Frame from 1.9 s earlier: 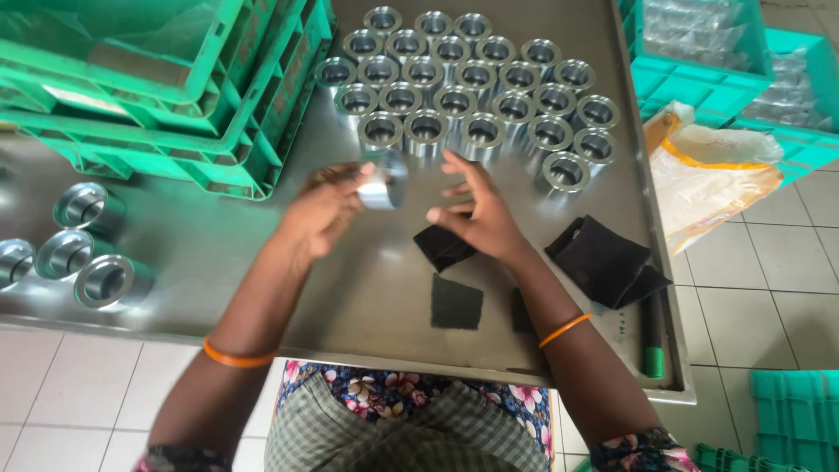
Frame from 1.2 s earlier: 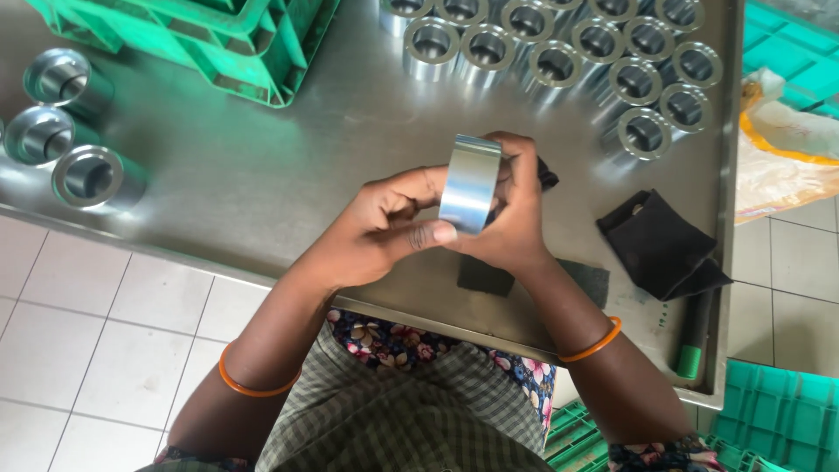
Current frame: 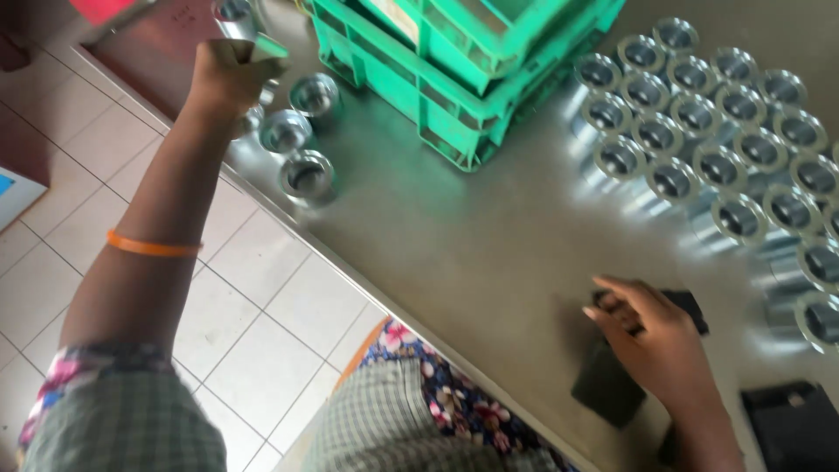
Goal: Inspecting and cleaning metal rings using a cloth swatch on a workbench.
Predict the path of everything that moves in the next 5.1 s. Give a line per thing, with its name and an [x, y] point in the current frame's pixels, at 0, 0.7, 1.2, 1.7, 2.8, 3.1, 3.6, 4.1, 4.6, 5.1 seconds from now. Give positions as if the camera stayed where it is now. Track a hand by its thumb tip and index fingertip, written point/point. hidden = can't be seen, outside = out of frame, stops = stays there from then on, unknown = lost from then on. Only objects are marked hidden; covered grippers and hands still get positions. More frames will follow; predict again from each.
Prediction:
shiny metal ring: [266, 55] [243, 25] stops
shiny metal ring: [616, 160] [616, 160] [616, 160] [609, 168] [661, 271] [669, 271] [637, 217] [220, 62] hidden hidden
shiny metal ring: [670, 182] [670, 182] [670, 182] [670, 182] [670, 182] [670, 182] [670, 182] [670, 182] [670, 182] [643, 187]
wide shiny metal ring: [315, 97] [300, 95] [342, 135] [370, 152] stops
left hand: [285, 65]/[281, 67] [293, 96]/[268, 77] [334, 145]/[329, 115] [590, 197]/[612, 172] [643, 312]/[666, 272] [645, 312]/[670, 270] [605, 261]/[622, 228] [243, 50]/[225, 38] [280, 75]/[277, 60] [628, 214]/[642, 199]
right hand: [593, 314]/[599, 278] [629, 289]/[634, 274] [621, 293]/[621, 281] [643, 294]/[643, 281] [647, 283]/[655, 252] [654, 284]/[661, 254] [669, 274]/[667, 247] [632, 264]/[638, 245] [639, 270]/[640, 254] [657, 275]/[659, 258]

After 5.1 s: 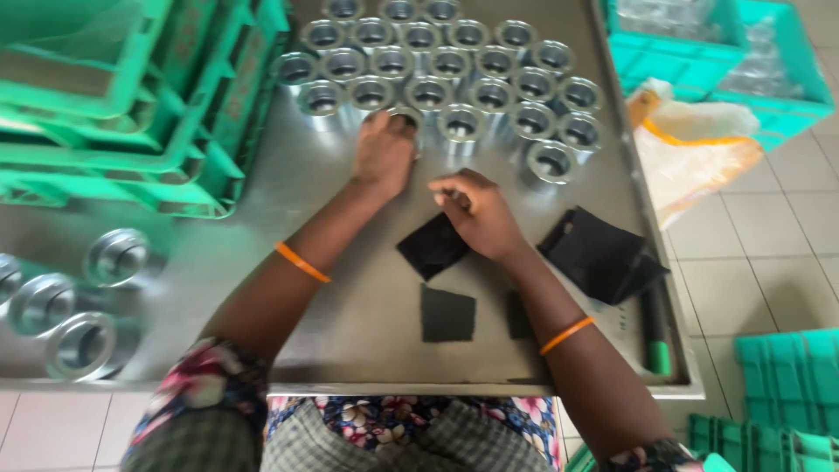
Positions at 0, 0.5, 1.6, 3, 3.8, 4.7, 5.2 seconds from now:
shiny metal ring: [404, 127] [423, 211] [431, 219] hidden hidden hidden hidden
shiny metal ring: [460, 127] [460, 127] [460, 127] [483, 132] [424, 209] [420, 217] [431, 223]
left hand: [409, 156]/[411, 137] [421, 248]/[421, 223] [428, 264]/[420, 216] outside [421, 243]/[424, 224] [416, 255]/[414, 213] [423, 255]/[431, 233]
right hand: [442, 196]/[436, 180] [432, 216]/[415, 178] [418, 228]/[408, 189] [451, 170]/[461, 124] [432, 202]/[408, 173] [425, 225]/[415, 223] [446, 225]/[439, 224]

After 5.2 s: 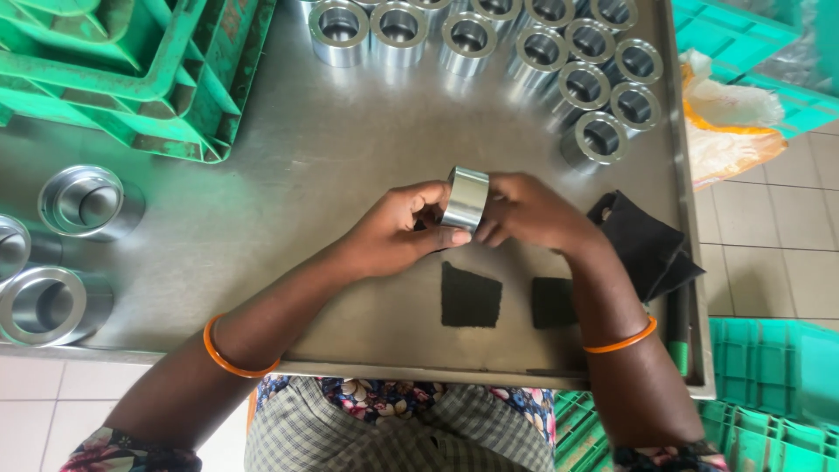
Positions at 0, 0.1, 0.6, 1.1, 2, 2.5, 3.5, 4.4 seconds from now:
shiny metal ring: [465, 199] [459, 207] [444, 228] [452, 218] [449, 226] [444, 210] [428, 164] [445, 189]
dark green abrasive swatch: [553, 302] [553, 302] [534, 300] [445, 186] hidden hidden [507, 219] [507, 219]
left hand: [464, 239]/[471, 213] [460, 241]/[468, 218] [464, 249]/[463, 226] [477, 253]/[468, 225] [460, 249]/[468, 220] [459, 247]/[466, 224] [434, 211]/[441, 179] [442, 229]/[449, 196]
right hand: [482, 203]/[472, 201] [509, 192]/[500, 192] [538, 248]/[529, 249] [432, 145]/[410, 146] [413, 160]/[399, 106] [373, 194]/[355, 130] [479, 146]/[466, 128] [471, 174]/[447, 135]

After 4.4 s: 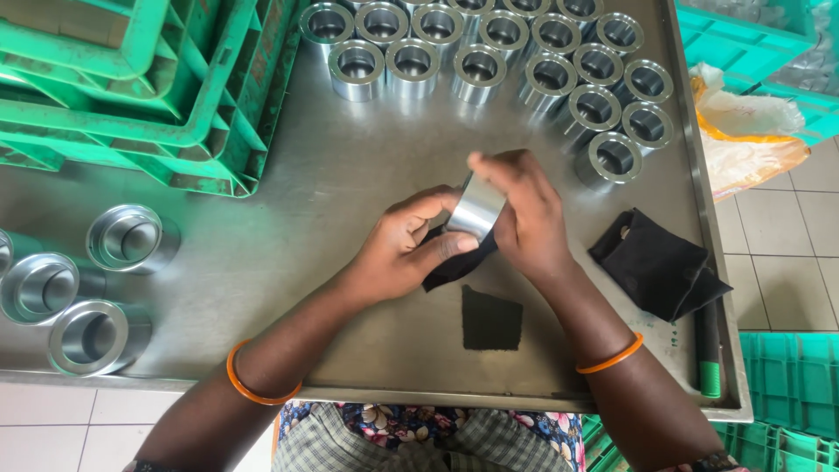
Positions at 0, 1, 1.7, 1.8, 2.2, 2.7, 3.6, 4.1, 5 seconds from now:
shiny metal ring: [477, 210] [462, 200] [405, 194] [393, 202] [398, 235] [359, 177] [310, 181] stops
shiny metal ring: [612, 159] [612, 159] [612, 159] [612, 159] [612, 159] [624, 156] [487, 215] [482, 205] [462, 203]
left hand: [472, 246]/[478, 215] [456, 225]/[464, 206] [371, 146]/[432, 139] [360, 146]/[428, 141] [408, 172]/[442, 149] [386, 189]/[380, 136] [489, 262]/[488, 231] [482, 255]/[484, 223] [429, 184]/[451, 189]
right hand: [498, 193]/[474, 157] [482, 198]/[467, 153] [435, 230]/[430, 186] [430, 247]/[420, 221] [406, 301]/[393, 247] [583, 170]/[601, 136] [483, 201]/[479, 160] [474, 208]/[462, 168] [473, 205]/[464, 166]

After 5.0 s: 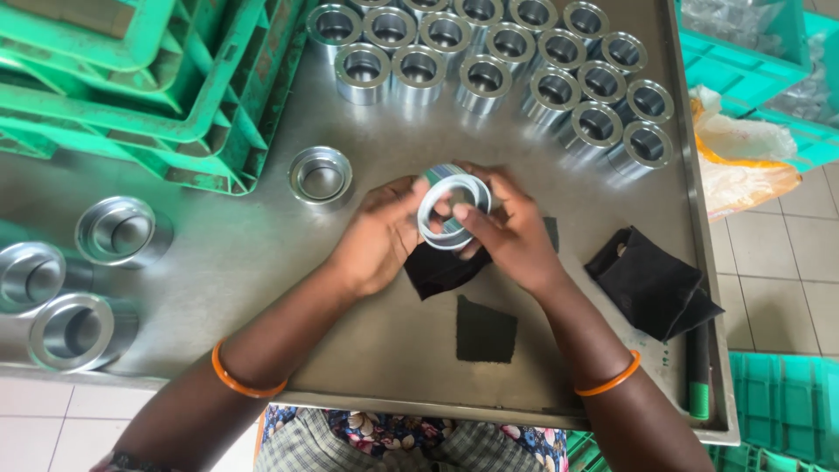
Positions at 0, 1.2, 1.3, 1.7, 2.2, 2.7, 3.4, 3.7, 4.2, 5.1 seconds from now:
shiny metal ring: [452, 207] [387, 205] [388, 206] [352, 194] stops
shiny metal ring: [595, 127] [587, 128] [589, 129] [487, 195] [476, 223] [473, 218] [477, 218] [450, 200] [422, 188] [428, 141]
left hand: [422, 187]/[442, 193] [419, 221]/[389, 125] [413, 219]/[407, 146] [431, 217]/[432, 193] [476, 274]/[478, 243] [474, 272]/[476, 233] [475, 270]/[478, 230] [429, 196]/[452, 191] [376, 157]/[421, 155] [450, 151]/[447, 108]
right hand: [464, 210]/[457, 171] [519, 165]/[529, 139] [537, 158]/[560, 127] [499, 198]/[498, 167] [483, 215]/[467, 179] [473, 220]/[460, 181] [473, 218]/[462, 171] [464, 207]/[459, 160] [436, 234]/[448, 172] [438, 271]/[420, 228]

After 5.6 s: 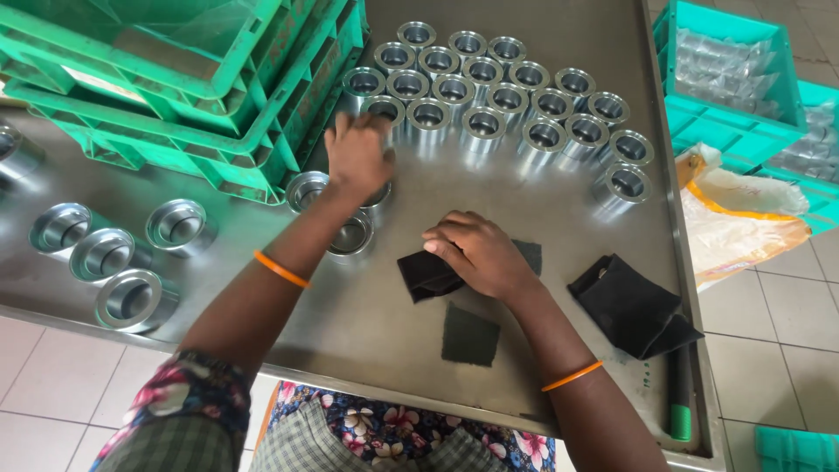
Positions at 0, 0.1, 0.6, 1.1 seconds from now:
shiny metal ring: [383, 115] [381, 117] [434, 166] [450, 239]
left hand: [386, 162]/[384, 144] [382, 141]/[382, 117] [435, 193]/[437, 182] [452, 267]/[454, 242]
right hand: [429, 245]/[429, 237] [432, 245]/[434, 236] [459, 203]/[456, 180] [492, 214]/[480, 173]

